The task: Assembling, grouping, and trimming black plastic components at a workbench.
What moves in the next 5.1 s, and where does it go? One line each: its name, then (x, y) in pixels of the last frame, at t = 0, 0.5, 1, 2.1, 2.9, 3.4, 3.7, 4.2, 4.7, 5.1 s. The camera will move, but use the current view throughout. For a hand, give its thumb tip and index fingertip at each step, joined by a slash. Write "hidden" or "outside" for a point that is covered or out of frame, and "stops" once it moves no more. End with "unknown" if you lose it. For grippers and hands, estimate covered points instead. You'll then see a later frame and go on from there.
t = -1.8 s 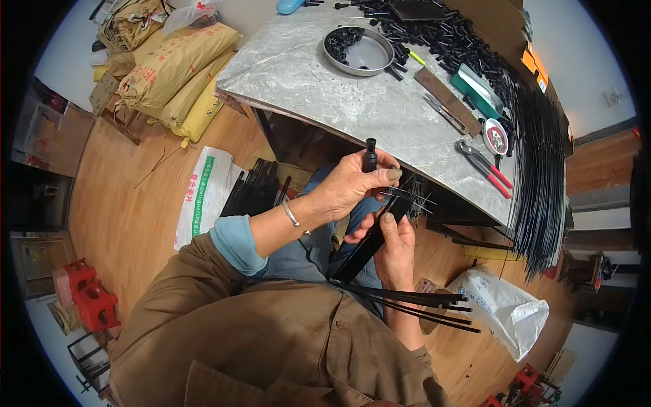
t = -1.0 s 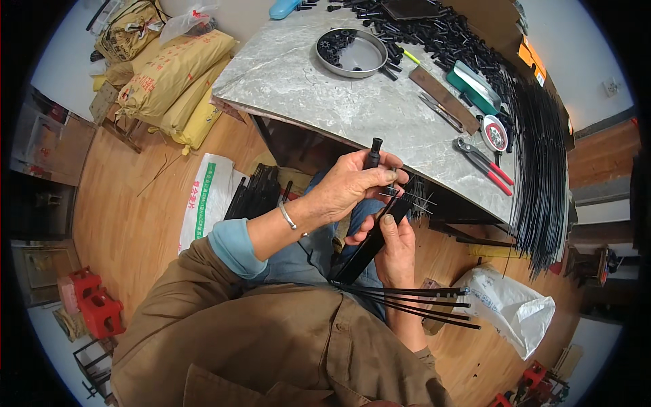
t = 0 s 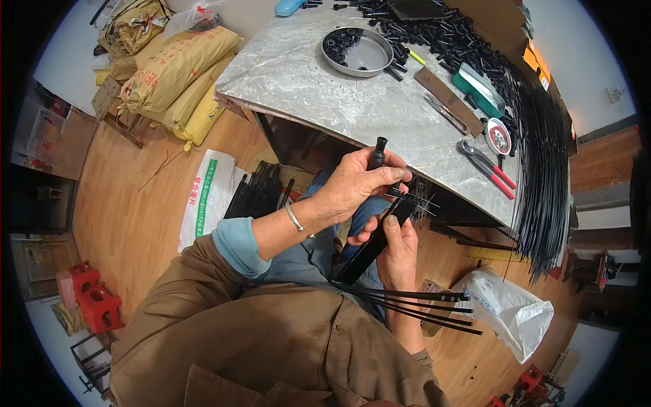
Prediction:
black plastic umbrella runner: (377, 155) (377, 155) (378, 155) (372, 155) (362, 158) (359, 177) (359, 174) (359, 180) (364, 185) (364, 189)
thin metal binding wire: (416, 201) (416, 201) (415, 200) (414, 201) (415, 201) (408, 200) (400, 192) (400, 193) (402, 198) (409, 201)
left hand: (401, 171)/(403, 169) (402, 171)/(402, 168) (402, 172)/(402, 170) (396, 173)/(395, 173) (388, 173)/(389, 174) (386, 197)/(383, 183) (381, 191)/(383, 181) (384, 196)/(384, 185) (388, 204)/(391, 195) (387, 201)/(390, 195)
right hand: (393, 215)/(381, 213) (393, 215)/(382, 213) (391, 213)/(381, 211) (384, 215)/(378, 211) (386, 214)/(380, 210) (376, 218)/(373, 214) (371, 216)/(363, 218) (376, 215)/(367, 227) (374, 220)/(367, 230) (381, 212)/(383, 202)

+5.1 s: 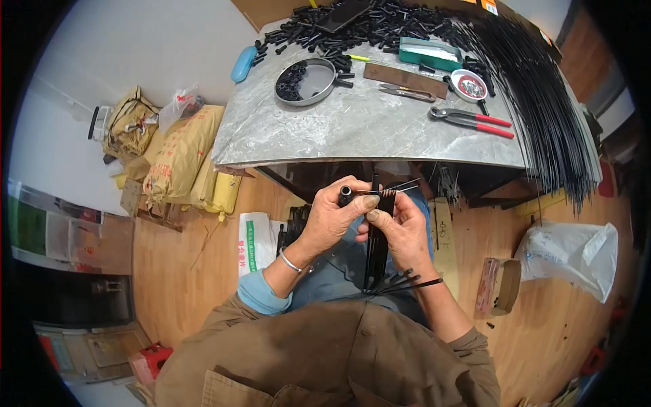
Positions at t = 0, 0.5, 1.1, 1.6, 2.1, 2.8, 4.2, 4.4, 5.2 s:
black plastic umbrella runner: (346, 195) (378, 152) (373, 148) (379, 148) (380, 150) (380, 157) (381, 165) (382, 164) (390, 167)
left hand: (370, 197)/(374, 191) (383, 140)/(400, 174) (384, 155)/(386, 159) (391, 160)/(380, 162) (389, 160)/(387, 166) (377, 173)/(384, 168) (379, 192)/(383, 176) (381, 195)/(385, 174) (381, 197)/(390, 173)
right hand: (370, 209)/(371, 200) (370, 204)/(374, 196) (372, 198)/(373, 196) (375, 197)/(376, 196) (377, 196)/(378, 195) (379, 195)/(377, 191) (374, 212)/(387, 222) (375, 209)/(392, 223) (389, 204)/(379, 193)

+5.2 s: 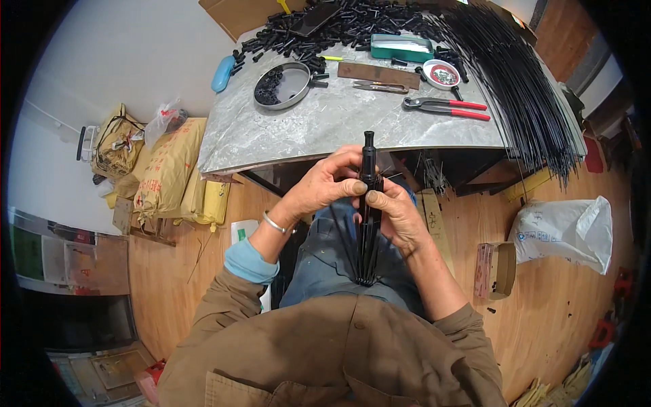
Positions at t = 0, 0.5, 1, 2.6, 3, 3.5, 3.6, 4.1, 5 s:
bundle of black umbrella ribs: (368, 230) (355, 212) (351, 218) (351, 216) (352, 215) (353, 215) (353, 213) (359, 211) (358, 194)
black plastic umbrella runner: (368, 158) (364, 145) (356, 148) (359, 152) (359, 154) (364, 154) (366, 153) (370, 151) (361, 142)
thin metal binding wire: (383, 172) (384, 169) (373, 169) (372, 174) (371, 176) hidden hidden hidden (373, 175)
left hand: (362, 187)/(369, 165) (357, 171)/(352, 160) (358, 176)/(356, 161) (359, 180)/(359, 165) (355, 179)/(358, 166) (355, 176)/(371, 170) (354, 171)/(371, 166) (361, 168)/(381, 179) (359, 161)/(372, 168)
right hand: (370, 193)/(360, 185) (360, 179)/(361, 163) (355, 187)/(359, 164) (358, 188)/(365, 198) (357, 192)/(367, 200) (359, 194)/(366, 187) (358, 192)/(363, 176) (360, 192)/(356, 172) (379, 167)/(376, 176)

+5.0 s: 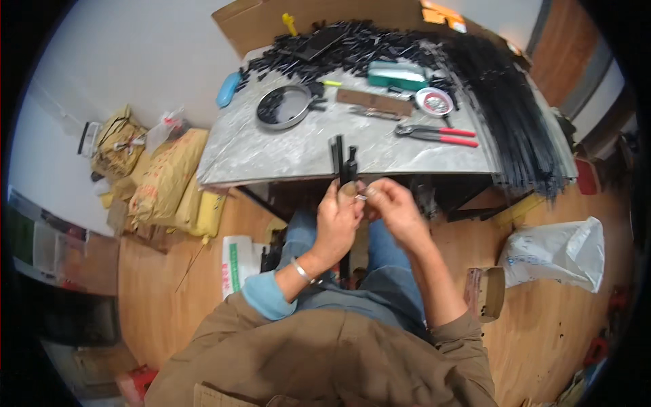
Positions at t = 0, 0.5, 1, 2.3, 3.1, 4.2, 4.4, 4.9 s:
bundle of black umbrella ribs: (346, 214) (343, 220) (328, 212) (327, 221) (328, 229) (327, 224) stops
black plastic umbrella runner: (351, 165) (352, 171) (334, 161) (337, 177) (345, 187) (342, 181) (343, 178) (346, 178)
red-handled pincers: (435, 134) (428, 136) (421, 151) (375, 240) (382, 258) (360, 262) (360, 260) (382, 235)
thin metal binding wire: (361, 196) (363, 205) (349, 191) hidden hidden hidden hidden hidden
left hand: (348, 183)/(360, 190) (355, 188)/(363, 200) (336, 177)/(349, 188) (330, 192)/(351, 207) (333, 209)/(355, 215) (334, 200)/(352, 216) (336, 195)/(352, 212) (340, 197)/(357, 211)
right hand: (367, 190)/(363, 198) (437, 147)/(443, 139) (430, 172)/(436, 171) (398, 265)/(400, 257) (411, 282)/(406, 282) (373, 270)/(382, 297) (366, 265)/(376, 291) (398, 253)/(415, 256)

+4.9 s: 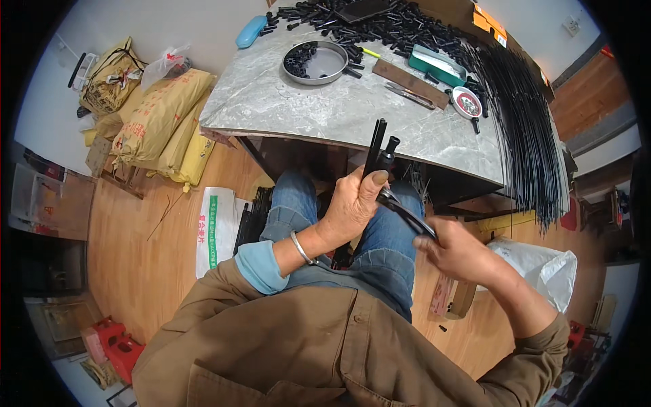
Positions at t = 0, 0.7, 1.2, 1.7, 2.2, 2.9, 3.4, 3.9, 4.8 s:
black plastic umbrella runner: (387, 156) (375, 148) (375, 148) (384, 156) (383, 166) (377, 165) (377, 161) (382, 166) (387, 158)
red-handled pincers: (417, 224) (426, 196) (421, 206) (407, 244) (409, 253) (404, 233) (406, 245) (417, 245) (410, 237)
left hand: (381, 175)/(385, 191) (380, 167)/(380, 183) (387, 169)/(378, 185) (390, 174)/(384, 190) (375, 178)/(386, 195) (367, 179)/(381, 198) (377, 176)/(381, 190) (387, 191)/(385, 197) (372, 168)/(386, 194)
right hand: (416, 243)/(430, 248) (449, 215)/(449, 194) (431, 223)/(441, 210) (405, 268)/(402, 255) (413, 279)/(405, 279) (417, 278)/(417, 261) (420, 278)/(414, 275) (427, 280)/(422, 275) (409, 251)/(405, 251)

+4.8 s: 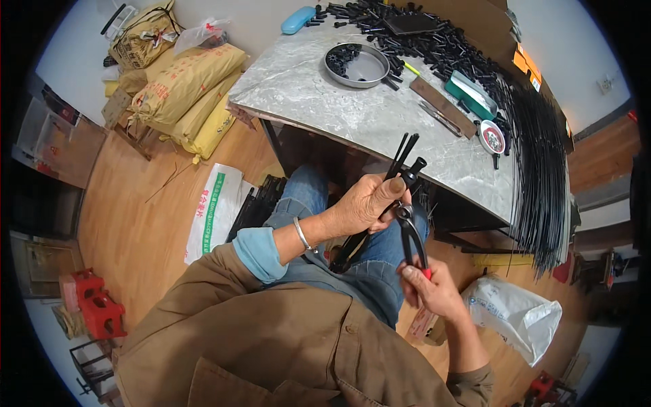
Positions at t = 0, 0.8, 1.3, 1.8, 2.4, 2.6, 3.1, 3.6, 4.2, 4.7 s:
bundle of black umbrella ribs: (375, 209) (370, 199) (381, 194) (383, 186) (386, 189) (387, 190) (377, 183) (370, 195) (372, 197) (374, 199)
black plastic umbrella runner: (412, 173) (402, 156) (411, 157) (412, 154) (419, 156) (421, 157) (404, 150) stops
red-handled pincers: (414, 254) (410, 253) (500, 140) (499, 135) (495, 137) (501, 134) (491, 153) (436, 185) stops
left hand: (397, 179)/(402, 208) (394, 161)/(399, 197) (405, 159)/(406, 192) (405, 153)/(407, 188) unknown
right hand: (411, 268)/(407, 267) (404, 259)/(399, 280) (499, 149)/(502, 151) (497, 142)/(501, 141) (494, 147)/(498, 148) (499, 143)/(501, 143) (482, 145)/(478, 151) (412, 178)/(401, 185) (407, 184)/(398, 184) (407, 183)/(397, 184)

